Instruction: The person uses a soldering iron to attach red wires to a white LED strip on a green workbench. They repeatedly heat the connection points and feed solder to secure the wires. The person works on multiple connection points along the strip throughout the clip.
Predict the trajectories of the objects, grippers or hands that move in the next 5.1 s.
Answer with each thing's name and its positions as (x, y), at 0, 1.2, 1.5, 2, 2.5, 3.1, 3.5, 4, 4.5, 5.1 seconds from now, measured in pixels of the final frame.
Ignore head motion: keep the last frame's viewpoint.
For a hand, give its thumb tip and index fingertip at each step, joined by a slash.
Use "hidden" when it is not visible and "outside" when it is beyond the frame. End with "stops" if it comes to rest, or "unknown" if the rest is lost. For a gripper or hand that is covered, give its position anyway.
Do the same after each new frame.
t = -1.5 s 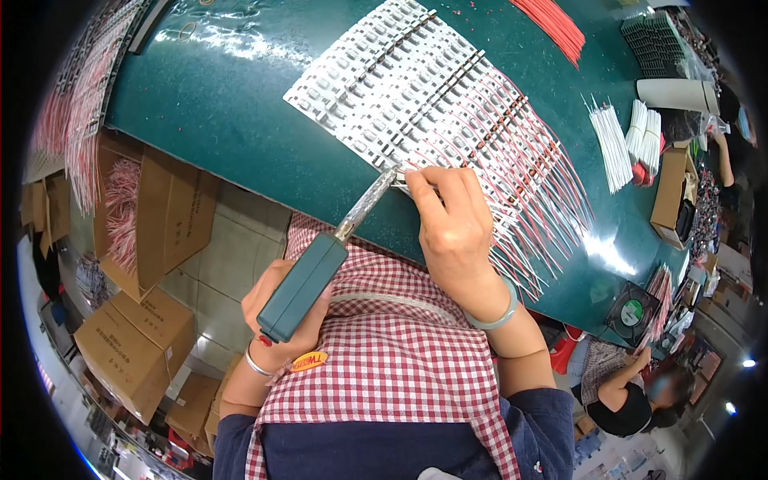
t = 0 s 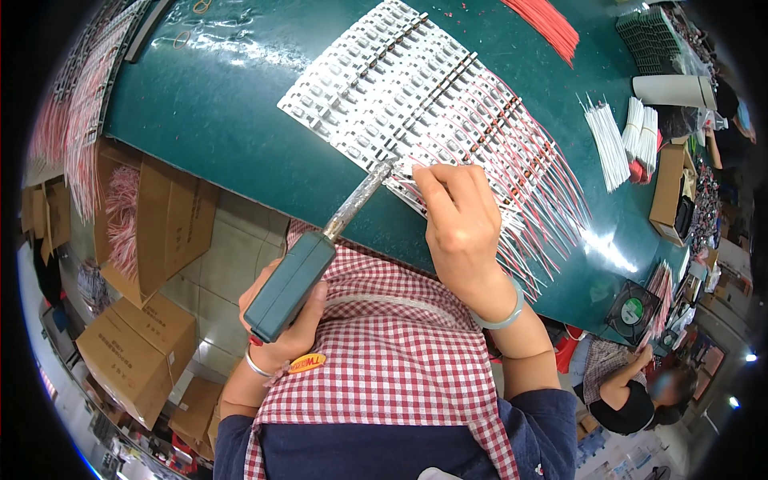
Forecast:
green soldering gun: (302, 266) (308, 263) (317, 257) (325, 254) (313, 255) (331, 244) (315, 253) (327, 240) (335, 237) (318, 240)
small bunch of white wires: (404, 179) (405, 176) (410, 169) (409, 171) (414, 168) (417, 164) (418, 161) (427, 154) (421, 156) (427, 149)
left hand: (317, 291)/(307, 272) (322, 286)/(311, 264) (328, 281)/(320, 263) (334, 276)/(327, 260) (328, 279)/(316, 257) (339, 266)/(331, 245) (329, 276)/(321, 256) (337, 263)/(329, 244) (339, 260)/(331, 244) (331, 267)/(321, 244)
right hand: (433, 198)/(424, 169) (426, 198)/(422, 169) (434, 190)/(430, 160) (432, 190)/(427, 160) (433, 188)/(432, 157) (438, 181)/(434, 151) (439, 181)/(435, 150) (446, 171)/(445, 142) (441, 172)/(439, 144) (448, 168)/(445, 139)

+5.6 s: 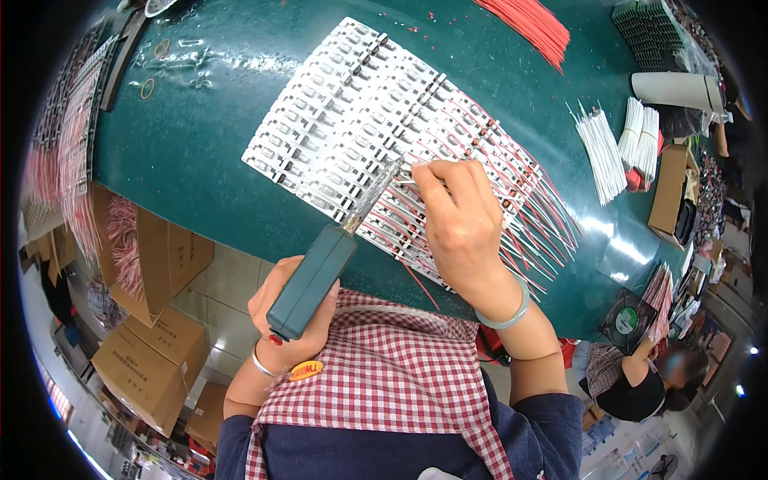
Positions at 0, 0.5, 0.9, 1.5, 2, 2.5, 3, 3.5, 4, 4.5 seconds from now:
green soldering gun: (323, 260) (307, 272) (315, 260) (328, 249) (311, 261) (315, 257) (328, 249) (306, 258) (321, 254) (294, 252)
left hand: (333, 284)/(323, 268) (323, 294)/(312, 275) (327, 289)/(317, 270) (335, 276)/(325, 263) (327, 286)/(318, 269) (328, 283)/(318, 264) (333, 277)/(325, 262) (325, 281)/(311, 257) (330, 281)/(321, 261) (313, 272)/(300, 255)

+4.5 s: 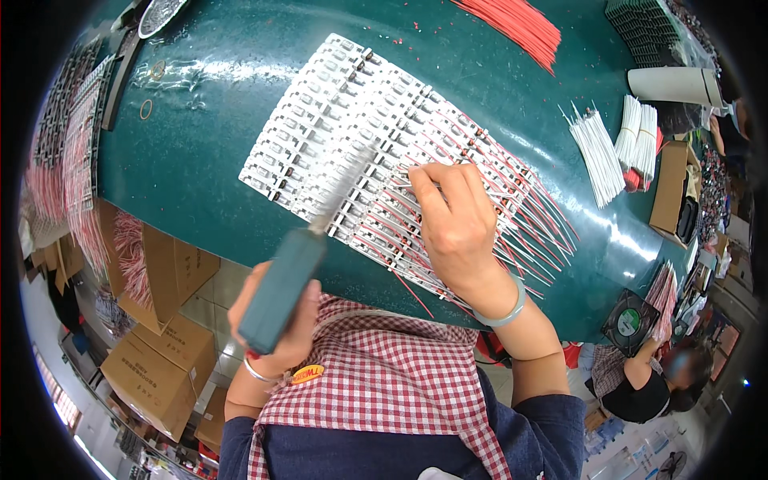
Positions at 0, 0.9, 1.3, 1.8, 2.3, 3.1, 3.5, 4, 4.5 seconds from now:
green soldering gun: (292, 266) (56, 114) (220, 227) (309, 250) (318, 250) (318, 242) (329, 237) (307, 241) (329, 224)
small bunch of white wires: (406, 180) (408, 187) (415, 171) (410, 171) (409, 171) (417, 159) (416, 159) (417, 158) (421, 147)
left hand: (310, 286)/(297, 270) (88, 102)/(86, 98) (276, 267)/(241, 216) (325, 277)/(314, 261) (326, 277)/(317, 263) (328, 271)/(321, 250) (333, 266)/(325, 253) (325, 269)/(315, 250) (335, 254)/(327, 236)
right hand: (425, 200)/(421, 170) (430, 202)/(418, 175) (440, 189)/(432, 160) (430, 189)/(426, 162) (429, 189)/(425, 160) (437, 178)/(434, 153) (434, 175)/(432, 152) (435, 175)/(431, 150) (443, 158)/(436, 138)

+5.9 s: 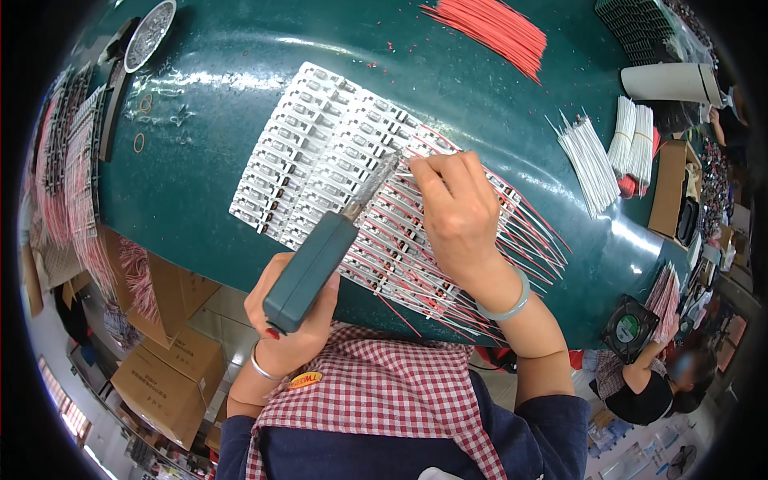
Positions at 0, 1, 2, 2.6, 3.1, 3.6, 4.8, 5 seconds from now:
green soldering gun: (324, 247) (299, 236) (330, 232) (319, 241) (329, 221) (336, 217) (234, 234) (226, 242)
small bunch of white wires: (407, 169) hidden (414, 151) (414, 150) (421, 138) (419, 137) hidden hidden
left hand: (329, 277)/(321, 264) (327, 273)/(311, 247) (336, 265)/(328, 251) (332, 270)/(320, 253) (339, 257)/(329, 238) (343, 254)/(334, 236) (275, 264)/(255, 243) (270, 264)/(246, 240)
right hand: (424, 184)/(421, 162) (442, 170)/(434, 125) (433, 168)/(428, 151) (433, 170)/(427, 152) (439, 157)/(435, 141) (440, 162)/(433, 142) (575, 152)/(575, 149) (584, 156)/(583, 150)

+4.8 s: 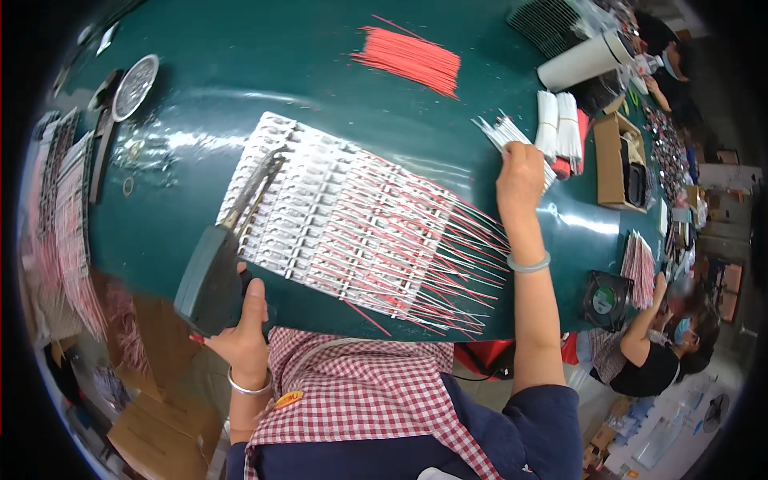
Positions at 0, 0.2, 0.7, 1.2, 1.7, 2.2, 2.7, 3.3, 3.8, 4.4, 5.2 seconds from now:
green soldering gun: (216, 258) (209, 264) (196, 266) (176, 294) (202, 328) (244, 334) (251, 332) (248, 335) (257, 322) (255, 327) (259, 312)
small bunch of white wires: (502, 142) (504, 138) (435, 118) (458, 91) (289, 257) (286, 259) (285, 259) (290, 255) (297, 245) (297, 244) (300, 236)
left hand: (252, 283)/(234, 266) (248, 281)/(226, 262) (234, 284)/(205, 263) (213, 308)/(185, 284) (236, 347)/(207, 321) (262, 350)/(248, 340) (265, 349)/(254, 343) (266, 350)/(252, 339) (270, 338)/(260, 330) (271, 342)/(259, 332) (270, 328)/(260, 319)
right hand: (506, 152)/(505, 149) (516, 154)/(513, 148) (457, 123)/(456, 121) (407, 125)/(401, 122) (310, 261)/(286, 245) (308, 265)/(288, 246) (306, 264)/(288, 247) (310, 261)/(292, 241) (320, 252)/(301, 233) (320, 250)/(303, 232) (322, 243)/(305, 223)

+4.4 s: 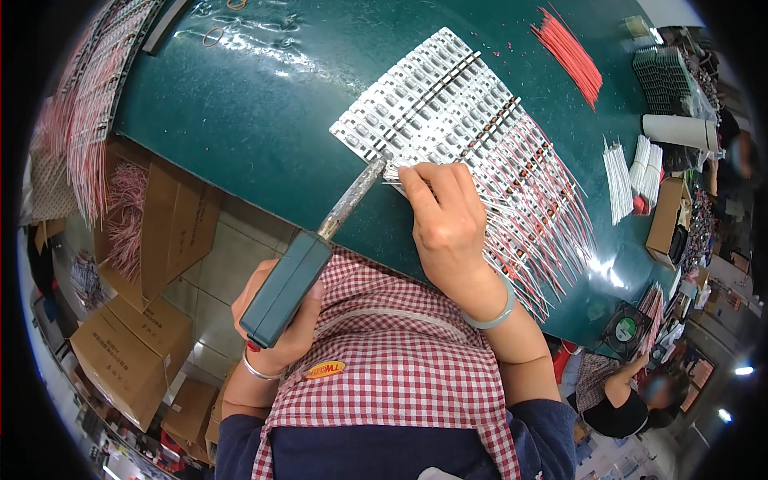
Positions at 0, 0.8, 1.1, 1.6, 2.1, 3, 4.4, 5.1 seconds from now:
green soldering gun: (298, 265) (317, 249) (310, 252) (306, 249) (322, 240) (313, 241) (323, 230) (311, 236)
small bunch of white wires: (395, 181) (402, 173) (400, 173) (412, 166) (408, 164) (419, 157) (423, 148) (420, 148)
left hand: (314, 288)/(303, 273) (324, 273)/(317, 258) (320, 274)/(312, 261) (319, 275)/(310, 258) (329, 264)/(323, 249) (325, 267)/(316, 247) (331, 260)/(324, 243) (325, 262)/(316, 244)
right hand: (418, 196)/(411, 169) (422, 190)/(418, 160) (421, 189)/(417, 161) (434, 186)/(430, 154) (429, 183)/(424, 153) (441, 179)/(435, 145) (441, 167)/(440, 137) (439, 170)/(437, 139)

